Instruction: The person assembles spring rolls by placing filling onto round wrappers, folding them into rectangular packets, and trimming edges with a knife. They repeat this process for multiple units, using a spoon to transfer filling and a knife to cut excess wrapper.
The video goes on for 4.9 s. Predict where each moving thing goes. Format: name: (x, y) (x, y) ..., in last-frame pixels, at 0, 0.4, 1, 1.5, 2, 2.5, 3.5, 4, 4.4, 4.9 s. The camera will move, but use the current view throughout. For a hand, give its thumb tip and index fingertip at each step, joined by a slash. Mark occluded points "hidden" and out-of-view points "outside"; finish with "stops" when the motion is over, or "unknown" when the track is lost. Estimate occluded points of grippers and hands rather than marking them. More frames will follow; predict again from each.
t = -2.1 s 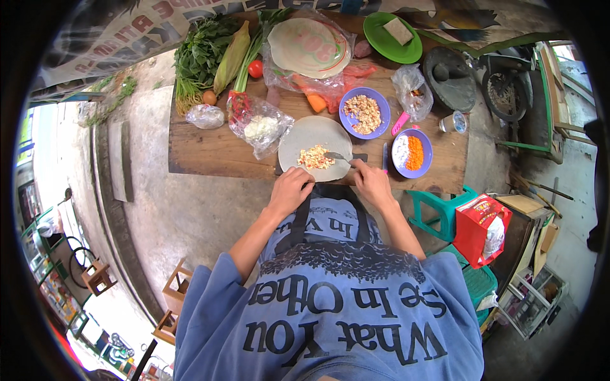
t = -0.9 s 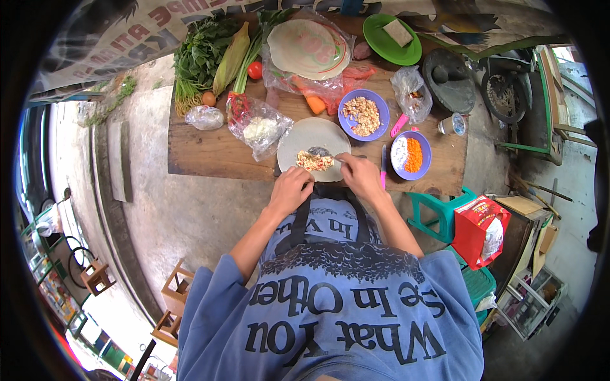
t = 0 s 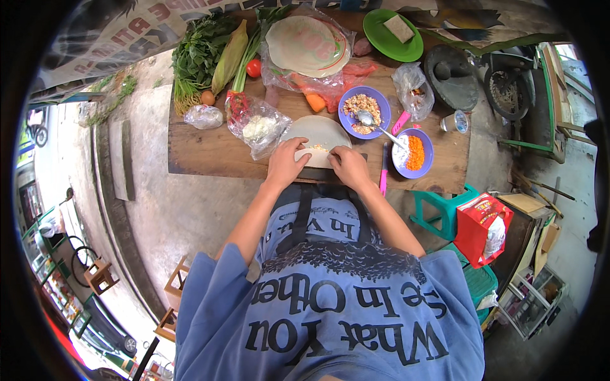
left hand: (307, 153)/(305, 143) (298, 150)/(298, 143) (299, 150)/(300, 146) (300, 153)/(302, 148) (310, 186)/(308, 155) (307, 184)/(309, 156) (309, 164)/(308, 142) (308, 169)/(311, 162) stops
right hand: (331, 157)/(333, 156) (327, 152)/(328, 145) (310, 175)/(313, 150) (305, 182)/(310, 156) (310, 181)/(317, 155) (312, 179)/(318, 155) (325, 132)/(321, 126) (330, 169)/(330, 160) (380, 180)/(386, 173) (378, 192)/(385, 182)

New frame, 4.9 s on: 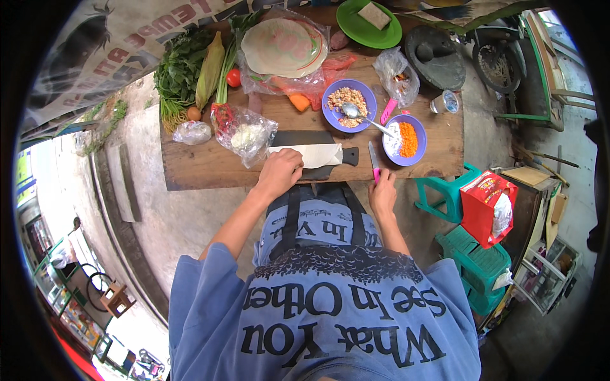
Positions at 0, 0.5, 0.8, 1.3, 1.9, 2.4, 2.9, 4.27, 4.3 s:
knife with pink handle: (376, 167) (387, 179) (408, 166) (404, 164) (407, 169) (338, 180) (325, 181) (321, 179) (319, 179)
left hand: (299, 170)/(299, 166) (302, 177)/(303, 173) (302, 176)/(302, 172) (302, 172)/(301, 169) (300, 158)/(298, 156) (296, 150)/(298, 145) stops
right hand: (375, 184)/(381, 173) (386, 193)/(388, 186) (408, 171)/(413, 165) (406, 167)/(408, 168) (410, 170)/(405, 175) (342, 183)/(342, 181) (328, 185)/(328, 179) (319, 190)/(321, 178) (320, 189)/(322, 177)

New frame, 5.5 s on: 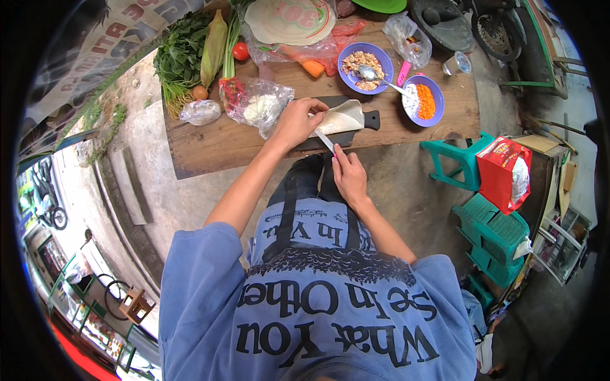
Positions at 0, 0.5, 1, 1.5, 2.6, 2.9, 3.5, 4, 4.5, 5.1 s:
knife with pink handle: (333, 149) (340, 145) (335, 151) (349, 146) (422, 117) (417, 120) (451, 133) (445, 123) stops
left hand: (323, 115)/(324, 110) (322, 117)/(324, 111) (323, 121)/(324, 116) (321, 125)/(323, 120) (329, 144)/(326, 140) (333, 130)/(330, 117) (342, 133)/(336, 104) (343, 135)/(344, 107) (331, 151)/(324, 120) (329, 156)/(324, 125)
right hand: (333, 160)/(335, 146) (342, 160)/(341, 146) (340, 165)/(336, 151) (345, 162)/(343, 147) (418, 122)/(429, 117) (414, 125)/(423, 121) (447, 134)/(448, 138) (450, 131)/(452, 133) (332, 136)/(335, 112) (331, 137)/(330, 113)

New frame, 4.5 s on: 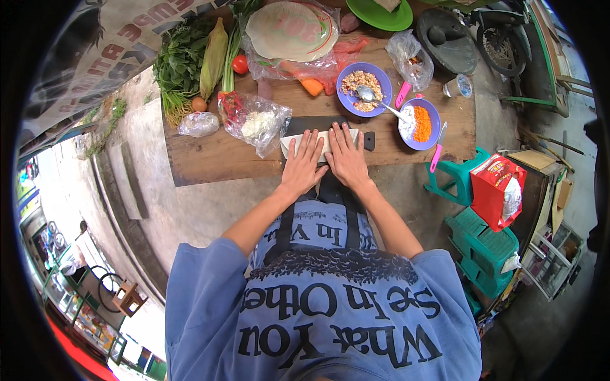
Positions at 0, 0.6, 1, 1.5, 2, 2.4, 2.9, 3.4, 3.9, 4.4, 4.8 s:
left hand: (325, 168)/(320, 138) (323, 173)/(320, 143) (314, 165)/(318, 162) (304, 155)/(311, 157) (301, 152)/(308, 154) (303, 149)/(309, 148) (310, 143)/(313, 138) (315, 143)/(309, 136) (316, 156)/(309, 147) (328, 163)/(325, 164) (328, 152)/(321, 144)
right hand: (327, 153)/(332, 130) (326, 155)/(326, 131) (331, 150)/(327, 138) (328, 144)/(323, 131) (326, 144)/(324, 131) (326, 150)/(324, 137) (327, 148)/(321, 137) (324, 152)/(324, 131) (325, 149)/(331, 123) (337, 159)/(334, 131) (338, 143)/(337, 128)

